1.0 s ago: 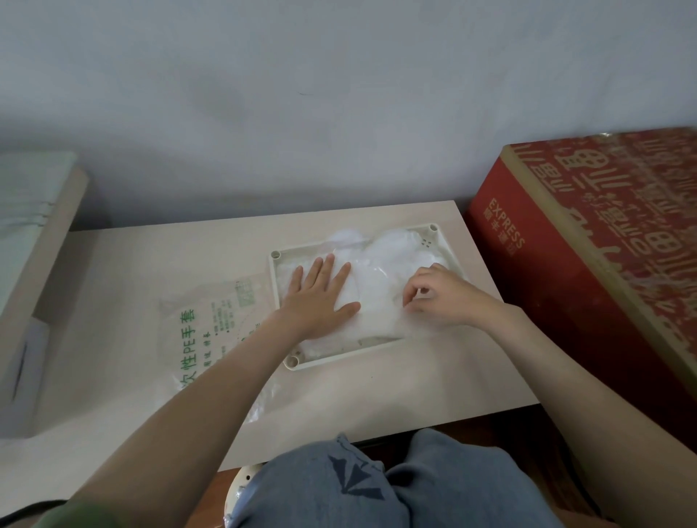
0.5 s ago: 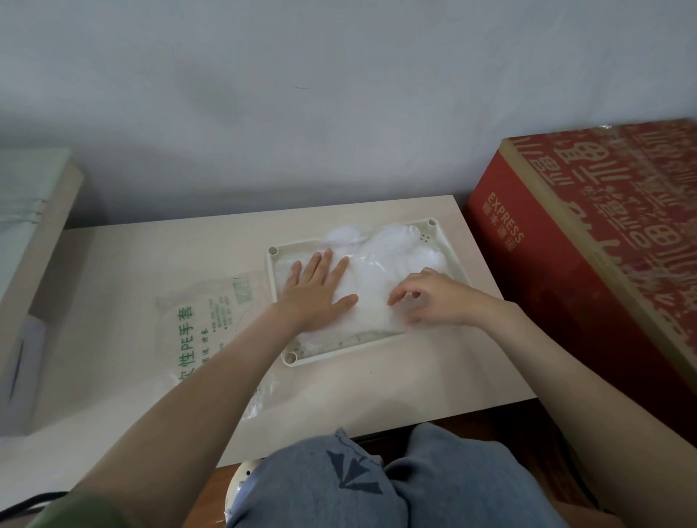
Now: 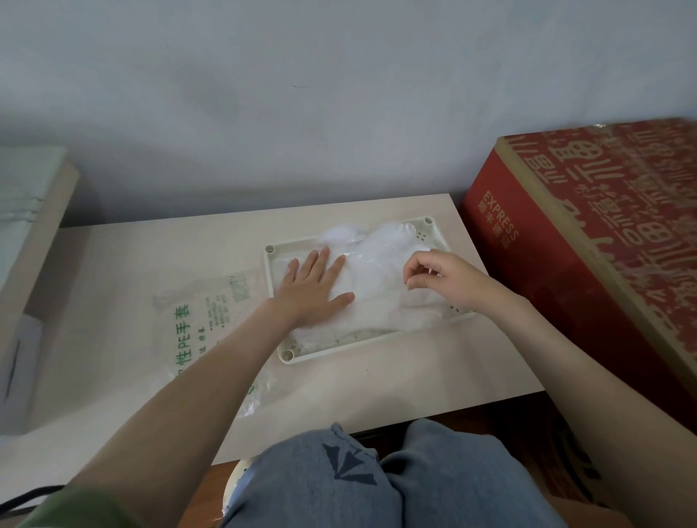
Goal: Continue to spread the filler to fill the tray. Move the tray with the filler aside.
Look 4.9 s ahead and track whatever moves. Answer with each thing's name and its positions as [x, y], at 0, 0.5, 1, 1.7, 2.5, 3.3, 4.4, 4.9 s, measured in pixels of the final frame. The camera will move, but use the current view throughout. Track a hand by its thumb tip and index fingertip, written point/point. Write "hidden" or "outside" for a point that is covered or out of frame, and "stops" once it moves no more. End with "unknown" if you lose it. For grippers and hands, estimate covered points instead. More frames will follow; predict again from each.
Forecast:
cream rectangular plastic tray: [363, 286] [363, 286] [363, 286] [363, 286] [363, 286] [372, 286] [413, 270] [429, 256]
white fluffy filler: [366, 283] [368, 284] [367, 283] [365, 282] [365, 284] [364, 282] [412, 273] [431, 257]
left hand: [349, 292]/[341, 254] [348, 300]/[339, 251] [359, 296]/[352, 253] [380, 290]/[374, 263] [322, 252]/[322, 245] [273, 261]/[270, 271] [350, 284]/[351, 317] [363, 291]/[392, 272]
right hand: [408, 283]/[406, 283] [430, 310]/[427, 313] [352, 286]/[354, 253] [440, 299]/[407, 283] [457, 292]/[428, 282] [423, 262]/[417, 258] [469, 255]/[453, 271] [484, 211]/[469, 223]

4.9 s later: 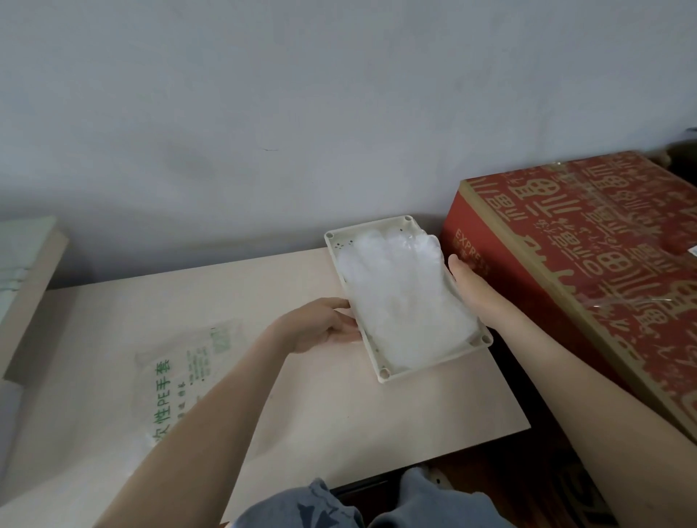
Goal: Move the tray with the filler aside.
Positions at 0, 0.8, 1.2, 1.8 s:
clear plastic glove bag with green print: [193, 389] [195, 407] [203, 406] [96, 302]
left hand: [340, 335]/[367, 315] [225, 372]/[212, 320] [175, 360]/[166, 352] [52, 314]/[24, 292]
right hand: [451, 251]/[442, 261] [323, 312]/[312, 284] [285, 346]/[281, 325] [144, 284]/[133, 287]

